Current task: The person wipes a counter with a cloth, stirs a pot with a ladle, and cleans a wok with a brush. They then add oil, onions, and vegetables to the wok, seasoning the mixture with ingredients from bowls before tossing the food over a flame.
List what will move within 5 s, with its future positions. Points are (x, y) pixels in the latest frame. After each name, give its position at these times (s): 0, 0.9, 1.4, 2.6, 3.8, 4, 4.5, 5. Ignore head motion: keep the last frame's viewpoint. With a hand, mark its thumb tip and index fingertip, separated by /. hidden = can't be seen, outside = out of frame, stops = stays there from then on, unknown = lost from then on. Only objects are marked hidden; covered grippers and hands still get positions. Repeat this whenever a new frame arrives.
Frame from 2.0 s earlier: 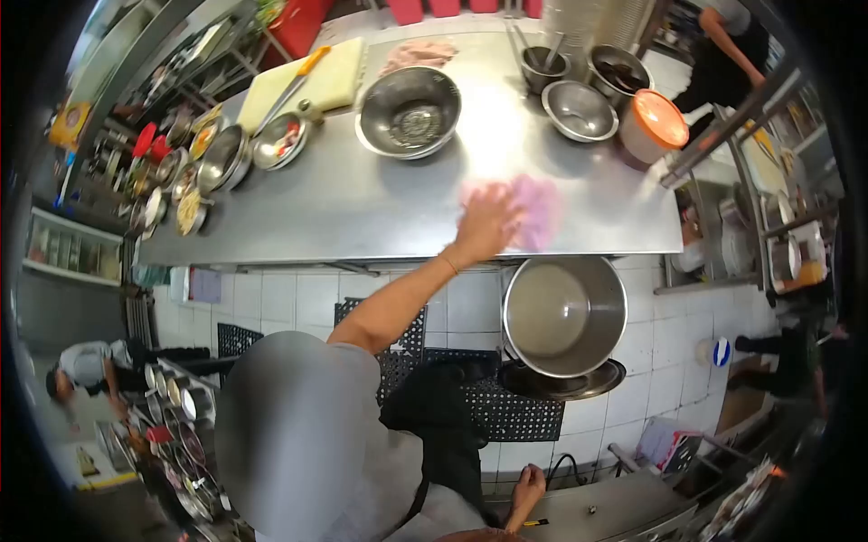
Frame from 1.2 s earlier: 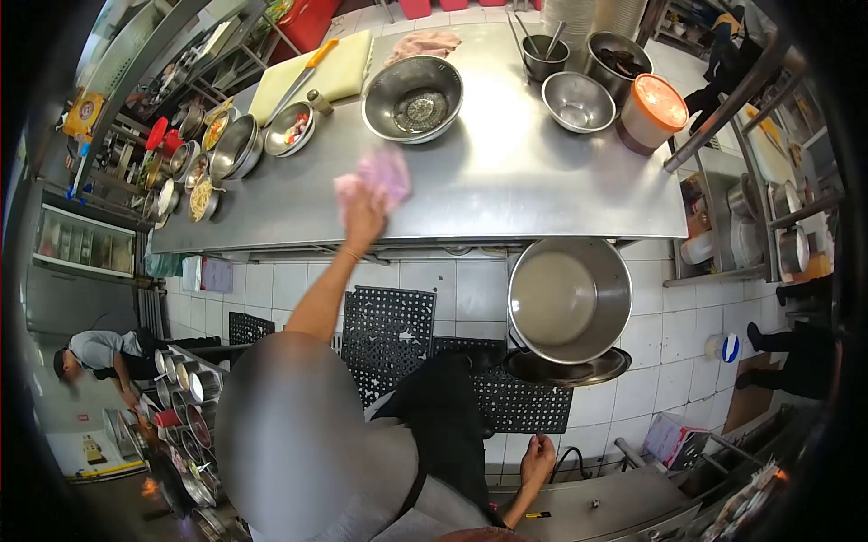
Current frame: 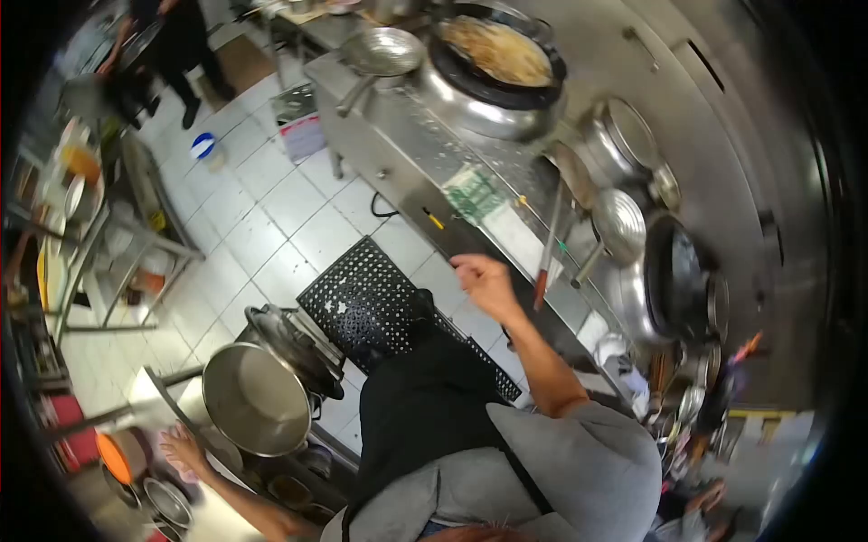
wire skimmer with green band: (560, 190) (608, 149) (562, 68) (504, 63) stops
steel ladle with wooden handle: (553, 237) (553, 237) (553, 237) (586, 206) (655, 175) (649, 186) (550, 216) (563, 225)
metal tongs: (468, 201) (468, 201) (468, 201) (483, 196) (457, 165) (461, 166) (483, 205) (494, 197)
left hand: (189, 426)/(170, 428) (386, 279)/(371, 266) (389, 249)/(376, 239) (485, 216)/(473, 192) (453, 189)/(439, 188) (454, 190)/(440, 186) (477, 218)/(467, 204) (485, 206)/(479, 187)
right hand: (459, 272)/(455, 263) (586, 200)/(593, 188) (557, 109)/(552, 103) (581, 216)/(585, 213) (655, 172)/(653, 177) (647, 183)/(645, 191) (534, 226)/(551, 220) (533, 319)/(546, 313)

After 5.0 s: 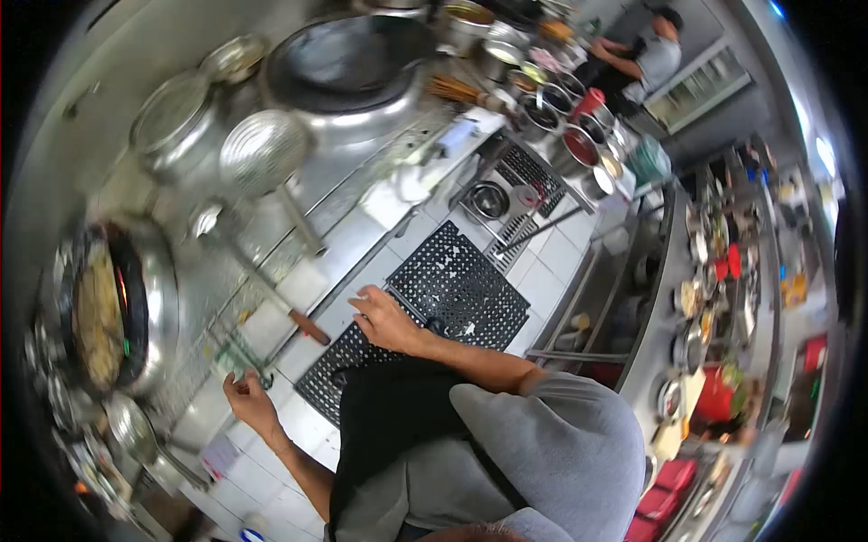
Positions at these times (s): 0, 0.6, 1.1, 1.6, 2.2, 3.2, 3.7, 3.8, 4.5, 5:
pink cloth: outside outside outside outside outside outside outside outside (537, 530) (590, 475)
left hand: (248, 369)/(232, 371) (457, 315)/(454, 299) (465, 306)/(462, 289) (439, 304)/(437, 288) (430, 303)/(428, 286) (437, 314)/(440, 298) (490, 325)/(494, 311) (506, 333)/(512, 321) (556, 358)/(561, 348) (541, 334)/(542, 320)
right hand: (360, 318)/(354, 301) (522, 324)/(522, 318) (442, 437)/(439, 440) (466, 421)/(466, 421) (435, 419)/(432, 419) (432, 417)/(429, 418) (541, 483)/(541, 481) (550, 517)/(542, 520) (532, 518)/(538, 530) (573, 474)/(594, 485)

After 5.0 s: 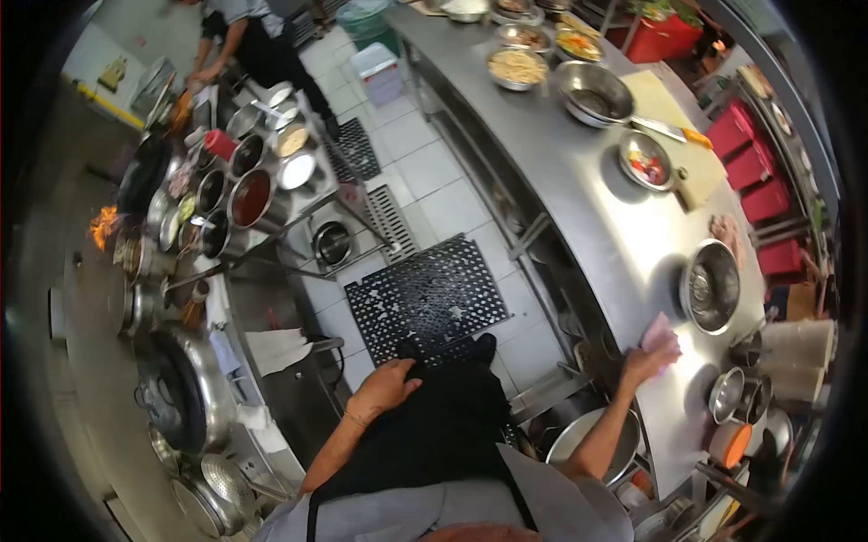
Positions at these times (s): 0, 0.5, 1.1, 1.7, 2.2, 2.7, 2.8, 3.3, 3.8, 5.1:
pink cloth: (660, 339) (631, 348) (646, 312) (578, 174) (625, 203) (625, 362) (624, 357) (473, 275) (586, 212) (646, 194)
left hand: (419, 380)/(411, 360) (344, 366)/(339, 353) (329, 337)/(323, 324) (461, 297)/(455, 279) (450, 313)/(447, 293) (340, 329)/(344, 318) (326, 319)/(331, 311) (352, 314)/(357, 297) (379, 327)/(378, 317) (443, 355)/(438, 341)
right hand: (646, 352)/(676, 340) (621, 351)/(639, 346) (642, 327)/(660, 313) (564, 205)/(564, 181) (613, 233)/(622, 209) (625, 358)/(642, 356) (625, 348)/(639, 350) (519, 295)/(528, 272) (585, 245)/(592, 224) (649, 212)/(661, 197)

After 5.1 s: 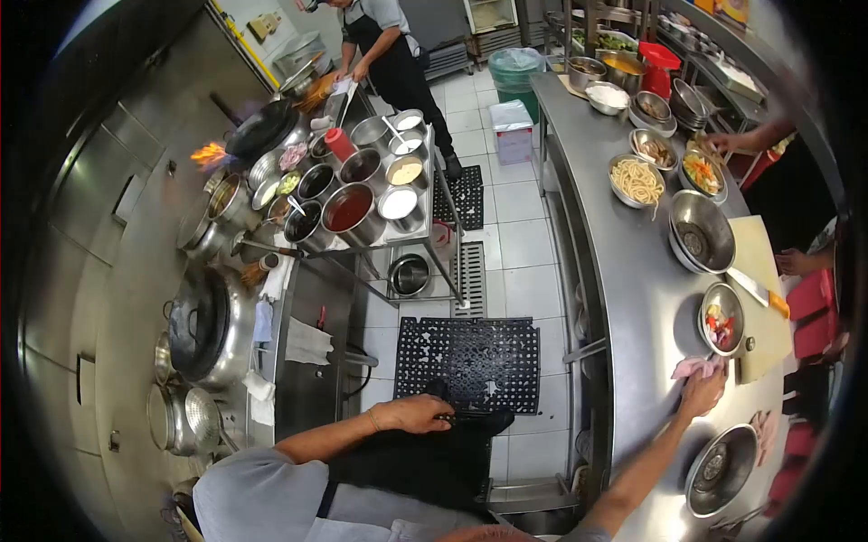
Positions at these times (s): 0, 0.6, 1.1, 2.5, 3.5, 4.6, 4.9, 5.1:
pink cloth: (697, 369) (628, 363) (519, 504) outside stops
long steel ladle with dark handle: (264, 247) (264, 247) (264, 247) (264, 247) (264, 247) (253, 253) stops
left hand: (447, 428)/(451, 413) (441, 418)/(439, 415) (378, 402)/(378, 405) (401, 401)/(406, 401) (240, 512)/(262, 532) (297, 353)/(302, 356) (324, 347)/(330, 352) (343, 332)/(350, 336)
right hand: (703, 373)/(720, 361) (627, 371)/(628, 366) (517, 507)/(523, 504) outside (503, 492)/(508, 487) (311, 266)/(306, 259) (298, 256)/(290, 248) (301, 255)/(286, 246)

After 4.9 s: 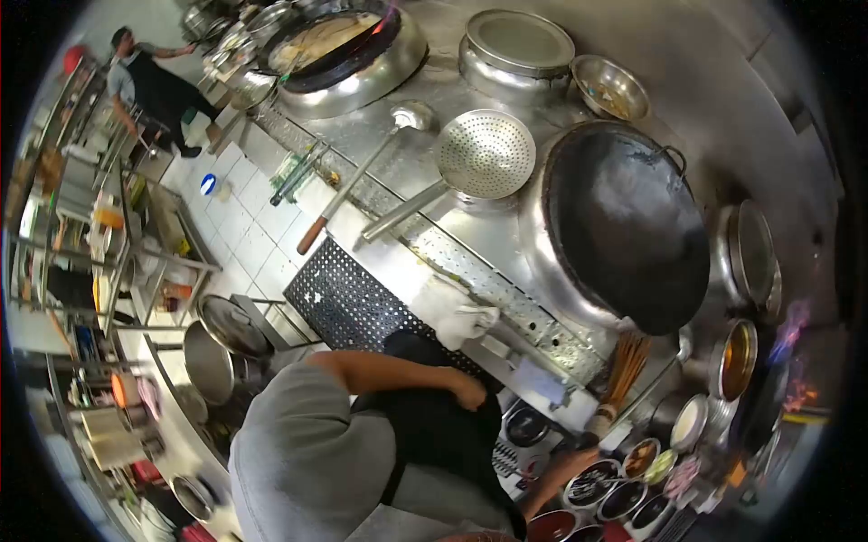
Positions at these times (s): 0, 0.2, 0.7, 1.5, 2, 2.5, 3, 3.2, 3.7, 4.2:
long steel ladle with dark handle: (640, 396) (654, 392) (679, 396) (767, 302) (776, 328) (702, 384) (622, 422) (619, 425) (608, 430) (608, 430)
bamboo wok brush: (620, 379) (620, 379) (620, 379) (620, 379) (620, 379) (620, 379) (620, 379) (620, 379) (682, 385) (635, 203)
left hand: (471, 415)/(467, 408) (484, 418)/(479, 415) (518, 430)/(514, 427) (517, 418)/(513, 415) (544, 413)/(536, 405) (638, 320)/(631, 308) (613, 298)/(599, 301) stops
right hand: (578, 452)/(598, 444) (579, 452)/(605, 440) (607, 454)/(605, 455) (767, 314)/(763, 314) (776, 394)/(765, 371) (650, 457)/(660, 442) (570, 451)/(592, 446) (594, 437)/(612, 432) (654, 423)/(658, 407) (636, 231)/(647, 221)

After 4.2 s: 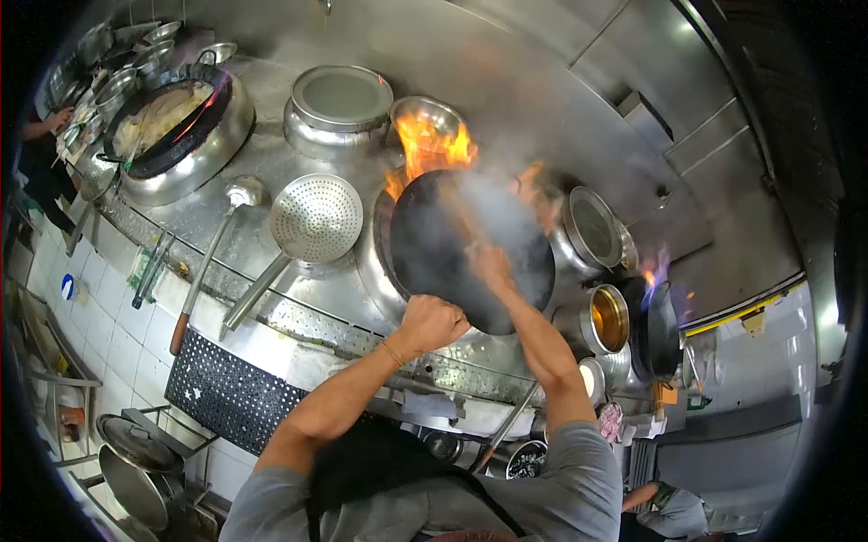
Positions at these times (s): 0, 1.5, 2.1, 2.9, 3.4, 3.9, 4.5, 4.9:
bamboo wok brush: (465, 226) (461, 199) (448, 200) (461, 203) (468, 205) (467, 276) (548, 233) (467, 192)
left hand: (463, 320)/(452, 323) (460, 317)/(449, 322) (460, 317)/(448, 321) (459, 325)/(449, 324) (462, 318)/(451, 321) (463, 318)/(453, 321) (463, 316)/(452, 319) (393, 290)/(393, 282)
right hand: (471, 251)/(479, 239) (452, 231)/(461, 220) (451, 234)/(464, 219) (537, 295)/(534, 276) (476, 235)/(479, 235) (480, 284)/(479, 274) (546, 265)/(554, 262) (463, 226)/(466, 224)

